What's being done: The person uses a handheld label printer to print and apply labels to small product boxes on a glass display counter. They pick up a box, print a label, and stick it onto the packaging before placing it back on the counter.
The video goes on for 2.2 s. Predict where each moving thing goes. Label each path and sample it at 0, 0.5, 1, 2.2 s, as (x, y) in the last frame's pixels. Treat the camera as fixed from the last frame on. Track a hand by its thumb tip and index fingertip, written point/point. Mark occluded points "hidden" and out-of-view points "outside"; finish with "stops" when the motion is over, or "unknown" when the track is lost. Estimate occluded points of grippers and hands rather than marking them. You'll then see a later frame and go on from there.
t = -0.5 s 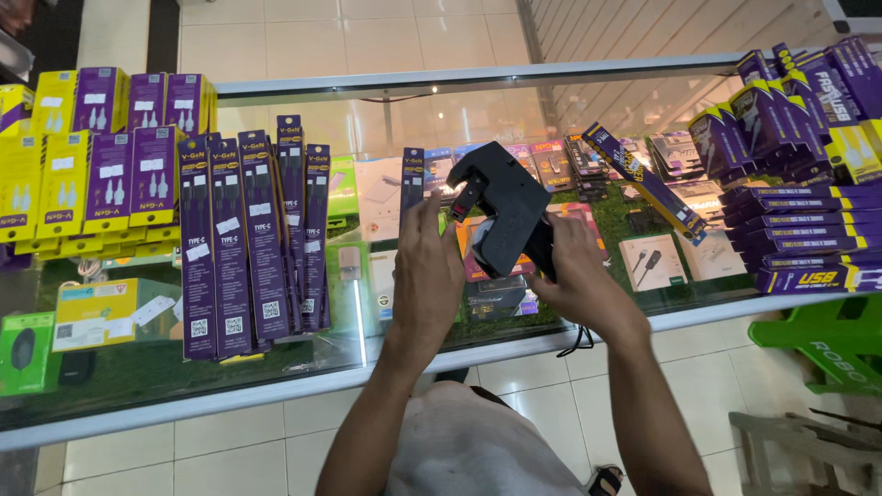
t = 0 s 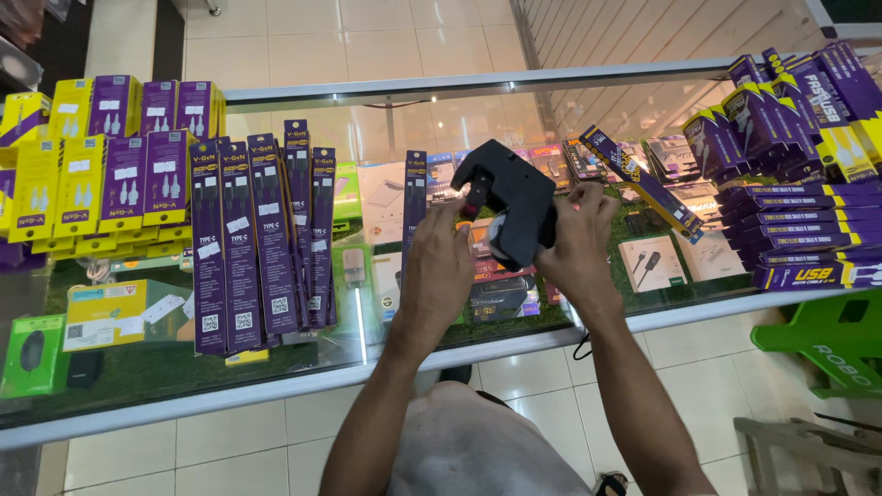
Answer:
black handheld label printer: (513, 201) (522, 208) (514, 217) (520, 239)
left hand: (464, 221)/(462, 196) (496, 218)/(462, 189) (462, 224)/(441, 194) (443, 205)/(446, 203)
right hand: (536, 246)/(550, 230) (509, 240)/(518, 242) (494, 262)/(531, 296) (522, 314)/(532, 325)

